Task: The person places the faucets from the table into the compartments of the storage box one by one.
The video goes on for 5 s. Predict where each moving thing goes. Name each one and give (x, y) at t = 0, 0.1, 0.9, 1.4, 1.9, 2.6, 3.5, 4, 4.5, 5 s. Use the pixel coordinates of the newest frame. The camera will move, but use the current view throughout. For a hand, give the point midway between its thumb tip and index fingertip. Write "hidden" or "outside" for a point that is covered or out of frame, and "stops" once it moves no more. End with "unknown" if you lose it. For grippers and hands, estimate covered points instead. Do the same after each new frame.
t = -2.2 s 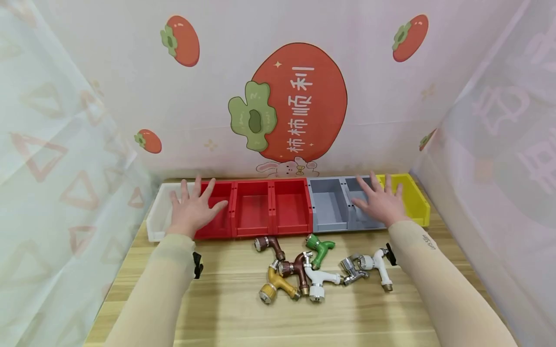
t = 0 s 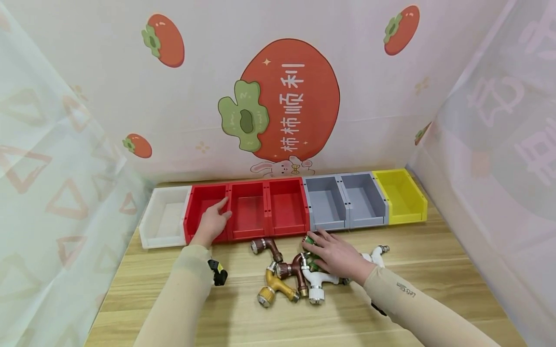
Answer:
green faucet: (313, 250) (313, 250) (316, 251) (317, 253) (324, 252) (337, 238) (385, 196) (396, 194) (402, 194) (401, 194)
right hand: (304, 255) (305, 255) (307, 265) (311, 265) (319, 268) (331, 250) (383, 210) (393, 204) (400, 206) (399, 205)

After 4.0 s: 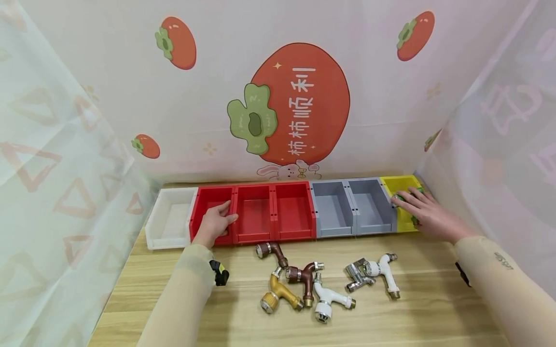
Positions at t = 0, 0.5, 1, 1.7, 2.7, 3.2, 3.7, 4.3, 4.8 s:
right hand: (402, 211) (409, 213) (408, 212) (403, 208) (356, 246) (346, 272) (344, 279) (356, 268) (344, 275)

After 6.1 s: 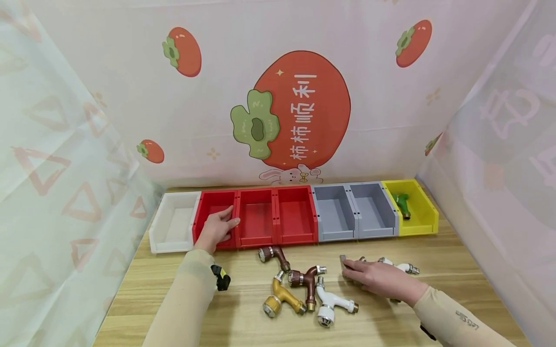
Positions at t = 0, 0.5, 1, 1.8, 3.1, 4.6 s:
chrome faucet: (353, 266) (356, 241) (363, 229) (373, 211) (373, 216) (373, 216)
right hand: (346, 279) (360, 254) unknown

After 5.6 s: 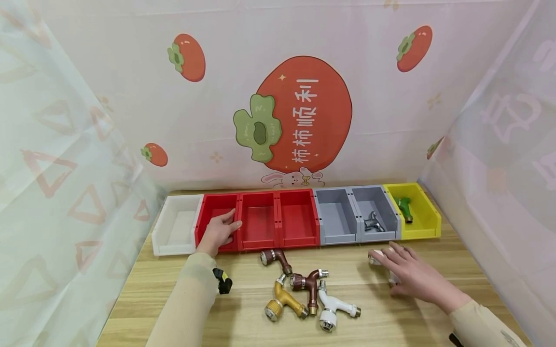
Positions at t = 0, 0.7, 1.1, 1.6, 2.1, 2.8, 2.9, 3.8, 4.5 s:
white faucet: (389, 263) (367, 241) (358, 229) (346, 219) (343, 213) (340, 210) (340, 210) (335, 215) (335, 216)
right hand: (377, 275) (361, 256) (352, 248) (341, 233) (338, 228) (334, 226) (334, 227) (337, 230) (340, 225)

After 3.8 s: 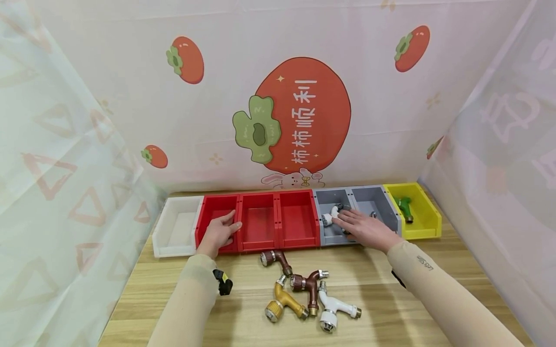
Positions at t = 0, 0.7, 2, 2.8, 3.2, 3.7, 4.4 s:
dark brown faucet: (277, 257) (277, 257) (277, 257) (277, 257) (277, 258) (272, 260) (253, 269)
left hand: (232, 217) (232, 217) (262, 238) (292, 285) (287, 286) (278, 289) (255, 295)
right hand: (337, 230) (340, 225) (355, 214) stops

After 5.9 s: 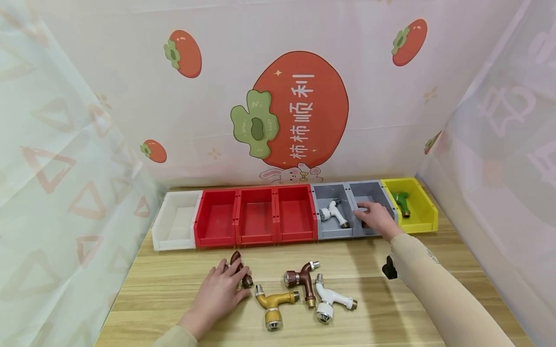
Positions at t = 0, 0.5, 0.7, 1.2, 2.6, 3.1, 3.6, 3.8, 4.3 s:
dark brown faucet: (236, 264) (236, 264) (236, 264) (241, 261) (274, 226) (288, 216) (291, 211) stops
left hand: (245, 282) (243, 282) (244, 282) (246, 284) (277, 248) (289, 236) (292, 230) stops

